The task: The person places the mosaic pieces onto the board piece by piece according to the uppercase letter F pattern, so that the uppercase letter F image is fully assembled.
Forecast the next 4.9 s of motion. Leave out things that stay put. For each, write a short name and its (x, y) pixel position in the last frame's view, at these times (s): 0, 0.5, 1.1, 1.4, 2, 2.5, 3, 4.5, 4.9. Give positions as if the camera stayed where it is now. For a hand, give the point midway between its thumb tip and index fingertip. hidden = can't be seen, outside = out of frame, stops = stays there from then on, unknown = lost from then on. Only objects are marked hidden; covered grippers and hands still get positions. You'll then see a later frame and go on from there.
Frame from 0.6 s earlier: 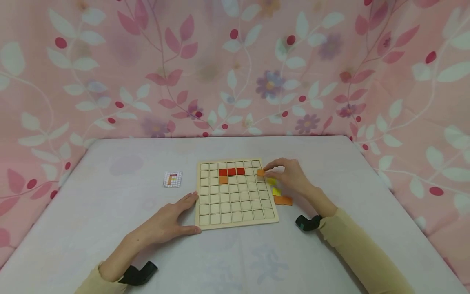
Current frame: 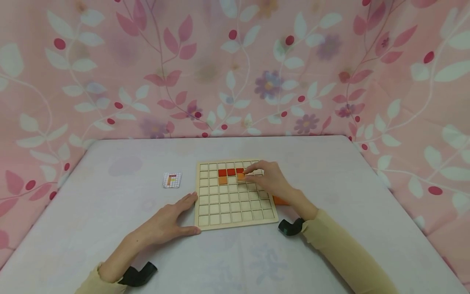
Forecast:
orange square tile: (241, 176) (227, 180) (223, 188) stops
right hand: (242, 177) (229, 180) (224, 189) (224, 189) (224, 189) (224, 189) (224, 189) (290, 190) (287, 199)

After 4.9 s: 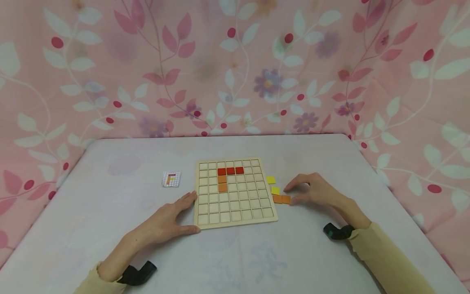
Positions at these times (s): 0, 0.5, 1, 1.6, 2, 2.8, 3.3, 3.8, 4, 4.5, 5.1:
orange square tile: (286, 199) (285, 195) (286, 194) (286, 194) (286, 193) (260, 190) (235, 191) (224, 194) stops
right hand: (287, 198) (288, 196) (288, 195) (288, 195) (288, 194) (262, 191) (237, 191) (225, 195) stops

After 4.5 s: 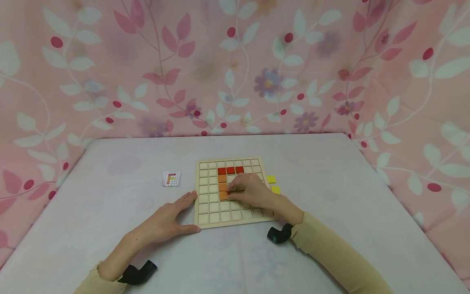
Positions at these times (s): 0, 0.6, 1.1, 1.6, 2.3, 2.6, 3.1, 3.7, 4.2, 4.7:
right hand: (225, 197) (224, 197) (226, 194) (255, 185) (283, 189) (282, 195) (281, 200) (280, 197) stops

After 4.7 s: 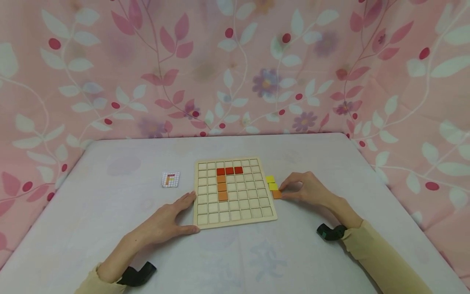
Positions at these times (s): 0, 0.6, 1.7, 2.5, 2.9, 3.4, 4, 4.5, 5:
orange square tile: (277, 194) (269, 191) (226, 201) (224, 205) stops
right hand: (280, 196) (272, 192) (228, 201) (225, 206) (225, 206) (226, 206) (259, 182) (275, 176) (273, 180)

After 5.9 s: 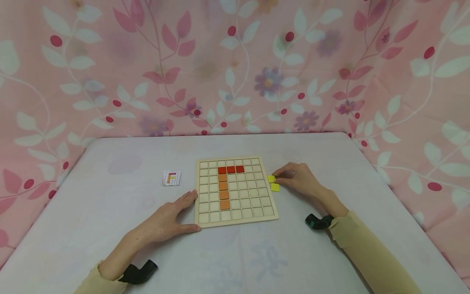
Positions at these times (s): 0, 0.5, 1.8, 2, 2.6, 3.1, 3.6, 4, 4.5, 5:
yellow square tile: (272, 179) (272, 178) (232, 185) stops
right hand: (274, 180) (274, 179) (233, 186) (231, 187) (234, 186) (233, 187) (233, 186) (247, 176) (273, 177) (280, 178)

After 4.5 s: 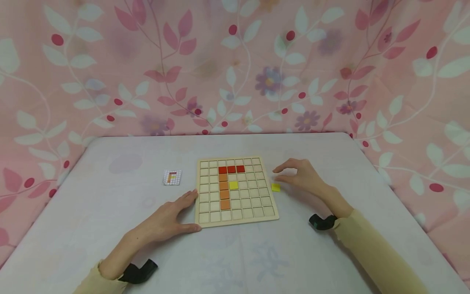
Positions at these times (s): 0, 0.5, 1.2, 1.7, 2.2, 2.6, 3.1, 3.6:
yellow square tile: (276, 187) (276, 187) (275, 187) (275, 187) (275, 187) (275, 183) (258, 182) (241, 185)
right hand: (274, 177) (281, 178) (277, 188) (277, 188) (277, 188) (276, 185) (260, 182) (242, 186)

